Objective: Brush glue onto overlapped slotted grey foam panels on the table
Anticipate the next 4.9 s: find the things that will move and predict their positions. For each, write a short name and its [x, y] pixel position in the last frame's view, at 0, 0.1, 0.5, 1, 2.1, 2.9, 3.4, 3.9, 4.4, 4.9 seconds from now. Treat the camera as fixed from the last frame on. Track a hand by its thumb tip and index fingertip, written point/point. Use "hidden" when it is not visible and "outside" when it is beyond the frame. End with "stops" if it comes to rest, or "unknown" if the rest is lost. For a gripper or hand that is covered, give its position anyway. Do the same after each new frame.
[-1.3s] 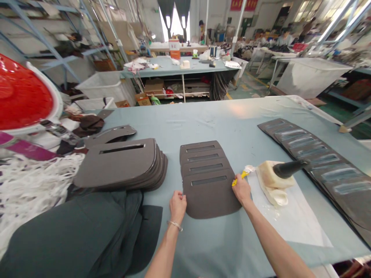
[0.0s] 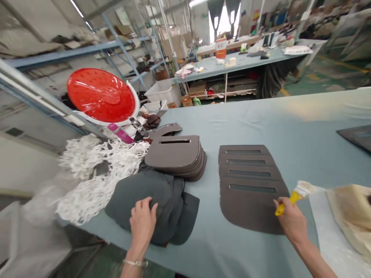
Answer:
yellow-handled glue brush: [293, 199] [275, 199] [233, 211] [258, 216] [314, 213] [208, 160] [144, 138] [189, 132] [179, 158] [170, 169]
dark green fabric piece: [139, 197] [139, 199] [214, 238] [225, 241] [255, 225] [213, 202] stops
left hand: [155, 203]/[153, 199] [156, 206]/[155, 208] [204, 215]/[206, 217] [202, 232]/[201, 231] [226, 199]/[224, 195] [175, 175]/[177, 172] [160, 167]/[162, 158] [159, 164]/[163, 157] [155, 162]/[161, 156] [142, 152]/[151, 151]
right hand: [275, 202]/[278, 202] [257, 204]/[262, 205] [224, 223]/[224, 223] [254, 229]/[250, 224] [300, 216]/[299, 210] [203, 160]/[207, 158] [142, 138]/[143, 139] [185, 129]/[189, 132] [175, 156]/[177, 162] [167, 166]/[169, 168]

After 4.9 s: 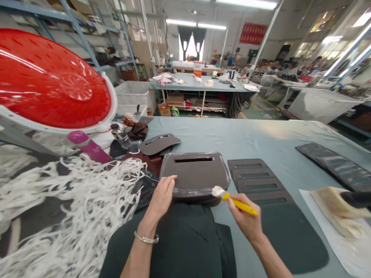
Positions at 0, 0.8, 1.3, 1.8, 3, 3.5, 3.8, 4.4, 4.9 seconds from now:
yellow-handled glue brush: [235, 202] [198, 159] [236, 160] [237, 171] [345, 238] [327, 226] [326, 225] [324, 223] [323, 223]
slotted grey foam panel: [194, 174] [194, 174] [194, 174] [190, 172] [290, 246] [288, 239] stops
left hand: [173, 180]/[178, 177] [186, 188]/[186, 179] [186, 185]/[187, 179] unknown
right hand: [228, 199]/[227, 199] [200, 159]/[197, 159] [234, 159]/[231, 157] [231, 171]/[227, 166] [332, 234]/[333, 238] [321, 226]/[319, 226] [317, 225]/[316, 225] stops

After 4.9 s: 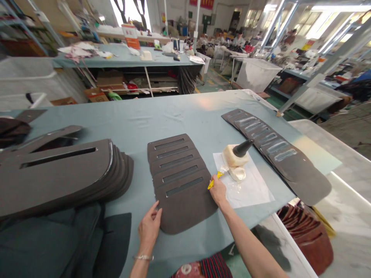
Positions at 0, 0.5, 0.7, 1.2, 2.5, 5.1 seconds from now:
yellow-handled glue brush: [217, 178] [214, 179] [213, 177] [214, 176] [198, 203] [131, 183]
slotted grey foam panel: [186, 203] [188, 201] [188, 200] [189, 200] [183, 183] [183, 183]
dark green fabric piece: [43, 247] [43, 247] [43, 247] [43, 247] [168, 235] [141, 211]
left hand: [160, 209]/[157, 203] [158, 210]/[157, 202] [158, 211]/[157, 202] [155, 212]/[154, 204] [144, 239]/[131, 236] [20, 234]/[30, 221]
right hand: [212, 182]/[211, 181] [211, 181]/[211, 181] [211, 181]/[210, 180] [212, 182]/[210, 179] [199, 217]/[194, 212] [104, 184]/[119, 175]

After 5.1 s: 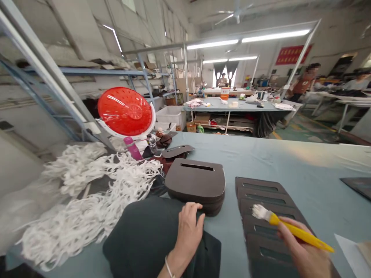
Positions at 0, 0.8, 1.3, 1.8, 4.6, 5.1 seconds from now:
yellow-handled glue brush: [287, 226] [188, 154] [229, 188] [183, 190] [283, 242] outside
slotted grey foam panel: [195, 178] [195, 178] [195, 178] [195, 178] hidden outside
left hand: [202, 215]/[204, 209] [184, 194]/[188, 186] [186, 192]/[190, 186] [167, 171]/[171, 171] unknown
right hand: [260, 213]/[262, 209] [189, 153]/[190, 156] [228, 182]/[228, 188] [183, 190]/[183, 190] [278, 236]/[272, 235] outside

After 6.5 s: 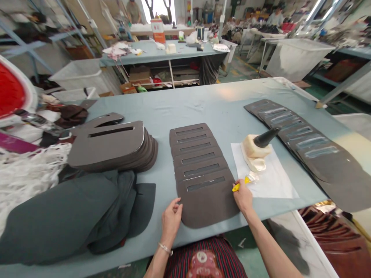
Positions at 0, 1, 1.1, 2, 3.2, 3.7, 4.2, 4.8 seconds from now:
yellow-handled glue brush: [244, 181] [241, 180] [242, 180] [157, 193] [249, 190] [244, 190] [168, 161] [50, 124]
slotted grey foam panel: [208, 200] [206, 200] [209, 200] [205, 187] stops
dark green fabric piece: [64, 216] [64, 216] [64, 216] [99, 219] [212, 216] [207, 214] [164, 189] [164, 189]
left hand: [181, 204]/[180, 199] [180, 205]/[181, 198] [175, 204]/[177, 196] [97, 208]/[77, 202] [183, 220]/[181, 207] [181, 214]/[183, 204] [96, 177]/[98, 168] [90, 163]/[86, 153]
right hand: [235, 185]/[236, 184] [235, 185]/[235, 182] [234, 184]/[235, 182] [148, 208]/[147, 203] [243, 201]/[239, 194] [237, 196]/[237, 193] [161, 162]/[171, 156] [47, 126]/[50, 127]

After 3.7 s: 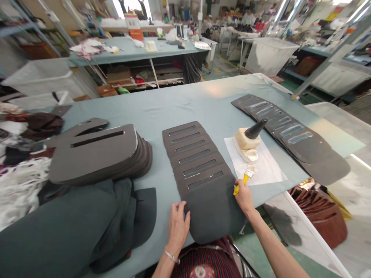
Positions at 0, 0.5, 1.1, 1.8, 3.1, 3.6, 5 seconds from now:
yellow-handled glue brush: [243, 181] [172, 162] [26, 137] [128, 126] [45, 145] [53, 137] [127, 138]
dark green fabric piece: [213, 208] [172, 191] stops
left hand: [189, 213]/[189, 203] [94, 189]/[95, 180] [82, 175]/[76, 166] [77, 172]/[80, 162] [68, 166]/[73, 158] [68, 166]/[74, 159] [114, 134]/[119, 135]
right hand: [238, 187]/[237, 184] [165, 164]/[173, 157] [22, 140]/[26, 141] [126, 126]/[128, 131] [47, 142]/[49, 142] [51, 136]/[51, 136] [123, 141]/[121, 137]

